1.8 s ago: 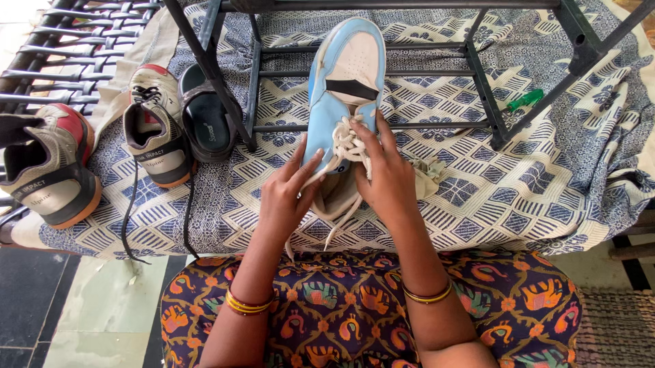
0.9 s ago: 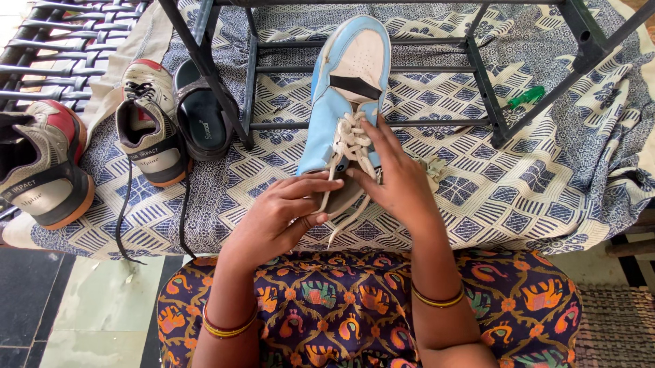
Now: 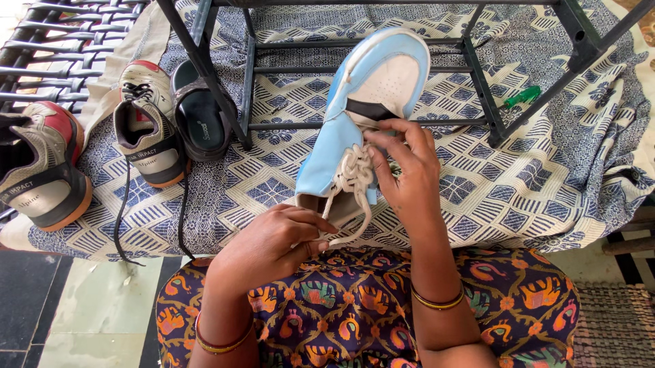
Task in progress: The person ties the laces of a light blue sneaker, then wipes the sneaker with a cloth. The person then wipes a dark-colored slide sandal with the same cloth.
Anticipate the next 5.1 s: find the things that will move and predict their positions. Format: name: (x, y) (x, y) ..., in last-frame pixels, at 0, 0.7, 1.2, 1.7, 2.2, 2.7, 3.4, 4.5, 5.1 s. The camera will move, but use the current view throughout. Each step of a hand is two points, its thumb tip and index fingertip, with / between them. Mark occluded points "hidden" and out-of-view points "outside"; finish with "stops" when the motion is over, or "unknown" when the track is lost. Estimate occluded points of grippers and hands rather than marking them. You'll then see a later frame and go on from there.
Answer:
light blue sneaker with white laces: (360, 128) (377, 140) (387, 148) (355, 150) (314, 124) (295, 113) (291, 111) (303, 110) (299, 113)
left hand: (322, 247)/(323, 244) (364, 168)/(361, 151) (378, 188)/(366, 178) (325, 202)/(338, 188) (284, 179)/(304, 154) (301, 155)/(298, 123) (285, 141)/(291, 114) (291, 152)/(303, 126) (283, 149)/(296, 122)
right hand: (370, 150)/(369, 133) (374, 179)/(366, 167) (404, 140)/(403, 135) (378, 146)/(373, 140) (322, 202)/(330, 182) (313, 196)/(328, 170) (333, 177)/(358, 185) (291, 202)/(291, 198) (295, 255)/(290, 245)

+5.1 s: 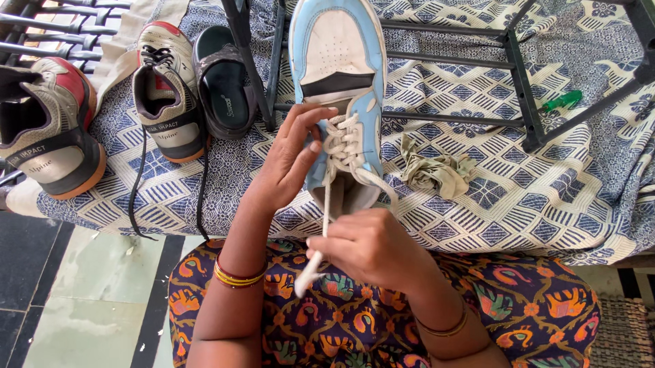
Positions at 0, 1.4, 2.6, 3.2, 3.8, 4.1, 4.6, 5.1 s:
light blue sneaker with white laces: (340, 102) (325, 106) (327, 106) (356, 110) (354, 110) (355, 111) (380, 123) (374, 119)
left hand: (319, 141)/(334, 112) (336, 152)/(319, 116) (339, 189)/(340, 120) (346, 191)/(379, 134) (345, 190)/(361, 134) (352, 197)/(362, 141) (375, 191)/(386, 162) (353, 180)/(381, 152)
right hand: (321, 255)/(316, 244) (306, 206)/(334, 212) (349, 194)/(359, 144) (397, 161)/(391, 128) (388, 161)/(383, 137) (384, 197)/(390, 163) (402, 175)/(407, 164) (375, 185)/(379, 178)

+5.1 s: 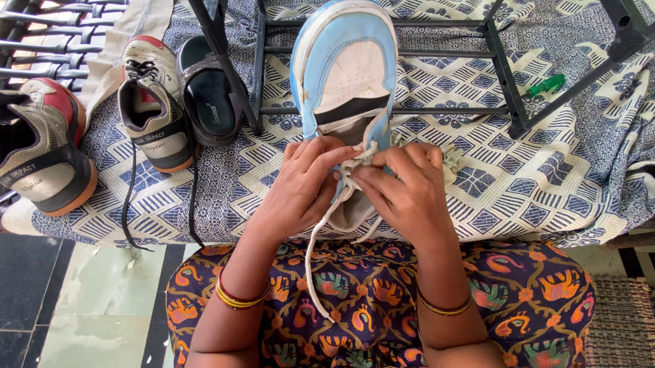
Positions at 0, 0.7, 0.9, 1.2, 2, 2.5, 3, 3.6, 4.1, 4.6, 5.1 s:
light blue sneaker with white laces: (348, 114) (335, 111) (337, 112) (335, 113) (321, 109) (322, 109) (329, 111) stops
left hand: (333, 176)/(355, 147) (346, 175)/(341, 136) (344, 177)/(344, 142) (337, 174)/(342, 141) (328, 160)/(333, 150) (333, 160)/(334, 148) (337, 164)/(337, 150) (343, 173)/(339, 155) (330, 167)/(335, 152) (333, 165)/(333, 151) (327, 161)/(335, 139)
right hand: (354, 180)/(358, 173) (359, 172)/(361, 162) (354, 173)/(357, 167) (355, 173)/(359, 164) (353, 186)/(359, 173) (356, 167)/(354, 157) (352, 175)/(364, 167) (358, 174)/(358, 166) (362, 189)/(368, 178) (356, 183)/(364, 171) (339, 178)/(346, 167)

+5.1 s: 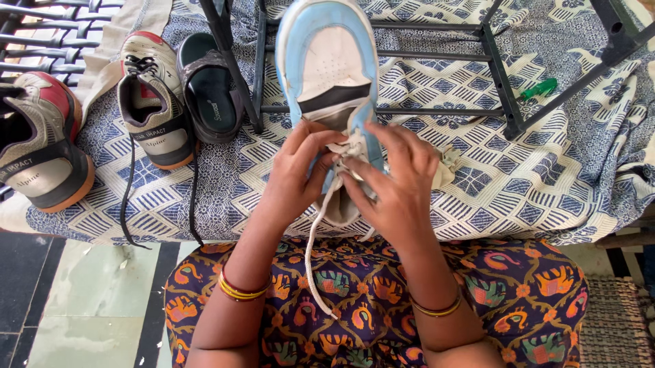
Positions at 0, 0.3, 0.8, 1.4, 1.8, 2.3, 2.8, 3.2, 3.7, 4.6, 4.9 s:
light blue sneaker with white laces: (333, 107) (340, 109) (347, 108) (342, 107) (342, 109) (342, 114) (340, 116) (346, 118) (379, 136) (411, 135) (410, 133)
left hand: (331, 157)/(340, 135) (338, 159)/(349, 138) (342, 161)/(359, 138) (335, 159)/(351, 137) (335, 160)/(350, 139) (329, 159)/(337, 136) (333, 157)/(335, 140) (348, 190)/(356, 177) (365, 209)/(367, 199) (357, 191)/(349, 188) (365, 187)/(344, 184)
right hand: (343, 174)/(350, 163) (353, 170)/(360, 167) (355, 173)/(367, 162) (354, 184)/(358, 177) (342, 180)/(362, 168) (347, 207)/(352, 197) (332, 193)/(346, 193) (399, 154)/(395, 144) (403, 111)/(447, 58) (421, 106)/(461, 67) (427, 108)/(468, 67)

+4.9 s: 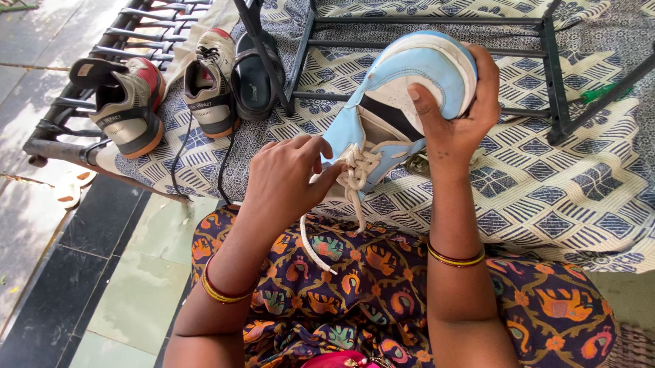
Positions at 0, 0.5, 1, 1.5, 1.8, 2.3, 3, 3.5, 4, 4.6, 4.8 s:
left hand: (342, 164)/(325, 159) (340, 183)/(337, 173) (331, 178)/(343, 172) (350, 169)/(326, 164) (344, 174)/(333, 172) (337, 177)/(335, 170) (355, 185)/(348, 181) (344, 200)/(351, 194) (340, 173)/(331, 175) (344, 175)/(337, 181) (340, 182)/(332, 195)
right hand: (410, 90)/(460, 48) (412, 91)/(464, 56) (422, 91)/(476, 54) (416, 93)/(469, 58) (425, 89)/(477, 59) (438, 81)/(488, 55) (425, 87)/(475, 59) (441, 81)/(490, 58) (433, 85)/(484, 59) (422, 94)/(475, 60) (433, 87)/(485, 62)

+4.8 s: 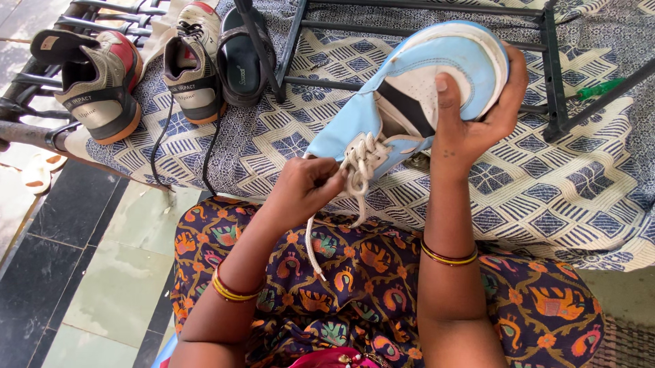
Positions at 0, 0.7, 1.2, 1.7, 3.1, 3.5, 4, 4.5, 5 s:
light blue sneaker with white laces: (405, 108) (405, 111) (410, 110) (411, 108) (403, 112) (387, 90) (391, 88) (375, 82) (349, 79)
left hand: (340, 176)/(331, 189) (344, 171)/(334, 184) (299, 165)/(301, 158) (312, 187)/(310, 179) (356, 244)/(354, 232) (322, 154)/(327, 86) (328, 137)/(326, 103) (315, 136)/(314, 111) (302, 130)/(294, 100)
right hand: (443, 76)/(498, 50) (443, 82)/(498, 51) (448, 81)/(503, 50) (455, 74)/(510, 46) (439, 82)/(502, 48) (406, 89)/(490, 41) (427, 75)/(497, 47) (398, 83)/(473, 35) (414, 179)/(432, 127)

